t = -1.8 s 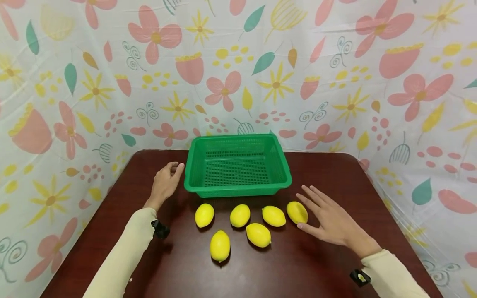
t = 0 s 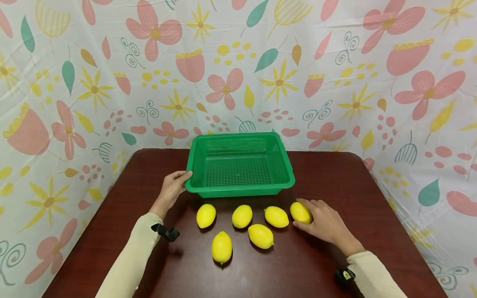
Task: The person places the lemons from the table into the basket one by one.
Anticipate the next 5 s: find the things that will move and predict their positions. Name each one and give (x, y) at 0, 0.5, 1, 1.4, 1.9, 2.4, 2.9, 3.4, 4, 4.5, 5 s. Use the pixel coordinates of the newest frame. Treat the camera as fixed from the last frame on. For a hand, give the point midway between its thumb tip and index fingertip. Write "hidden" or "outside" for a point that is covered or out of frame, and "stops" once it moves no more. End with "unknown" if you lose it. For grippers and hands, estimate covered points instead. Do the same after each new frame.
yellow lemon: (301, 213) (304, 207) (306, 182) (289, 157) (264, 146) (255, 147) (253, 155) (253, 159) stops
right hand: (303, 211) (305, 205) (308, 181) (290, 157) (268, 146) (259, 148) (258, 155) (258, 159) (259, 154) (262, 147) (281, 176)

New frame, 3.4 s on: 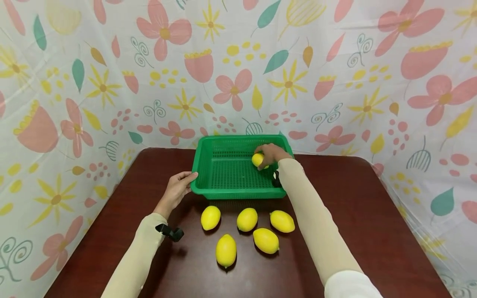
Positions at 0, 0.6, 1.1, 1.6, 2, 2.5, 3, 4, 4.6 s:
yellow lemon: (282, 221) (282, 221) (282, 221) (282, 221) (282, 221) (282, 221) (283, 221) (285, 218) (284, 201)
right hand: (264, 161) (265, 156) (270, 149) (290, 179) (293, 206) (289, 217) (287, 221) (289, 217) (288, 200)

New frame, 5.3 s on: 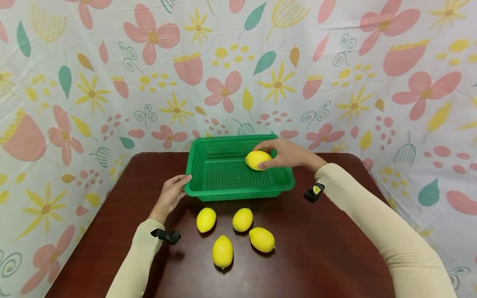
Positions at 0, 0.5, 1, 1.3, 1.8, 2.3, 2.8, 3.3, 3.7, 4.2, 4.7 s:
yellow lemon: (259, 161) (246, 152) (237, 153) (237, 155) (234, 159) (235, 161) stops
right hand: (262, 161) (250, 152) (243, 153) (241, 156) (239, 159) (240, 162) (240, 151) (254, 154) (264, 184) (262, 218) (262, 236)

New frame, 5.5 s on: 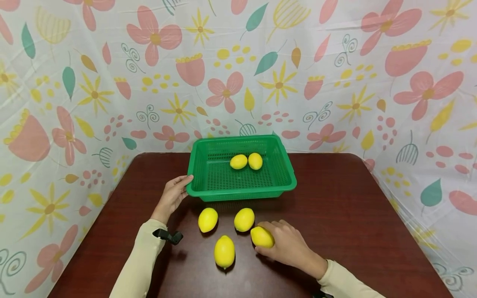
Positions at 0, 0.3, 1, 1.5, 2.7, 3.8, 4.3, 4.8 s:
yellow lemon: (262, 238) (263, 233) (251, 183) (237, 163) (217, 159) (217, 163) stops
right hand: (264, 238) (264, 232) (251, 184) (239, 163) (221, 160) (221, 163) (223, 146) (245, 161)

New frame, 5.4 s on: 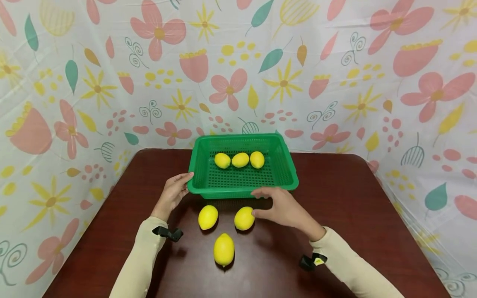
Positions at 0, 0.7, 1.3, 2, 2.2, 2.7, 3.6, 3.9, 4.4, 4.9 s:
yellow lemon: (244, 219) (244, 219) (244, 219) (245, 219) (246, 219) (250, 217) (261, 188) (257, 178) (240, 166) (229, 162)
right hand: (258, 203) (249, 218) (247, 220) (249, 221) (249, 220) (253, 218) (264, 191) (260, 180) (243, 167) (234, 163)

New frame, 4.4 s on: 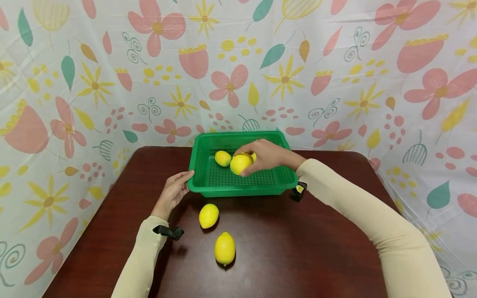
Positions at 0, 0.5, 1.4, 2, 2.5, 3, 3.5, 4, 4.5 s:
yellow lemon: (241, 165) (230, 161) (217, 167) (216, 169) (216, 172) stops
right hand: (244, 166) (235, 161) (223, 168) (222, 171) (222, 175) (221, 161) (237, 168) (245, 196) (236, 231)

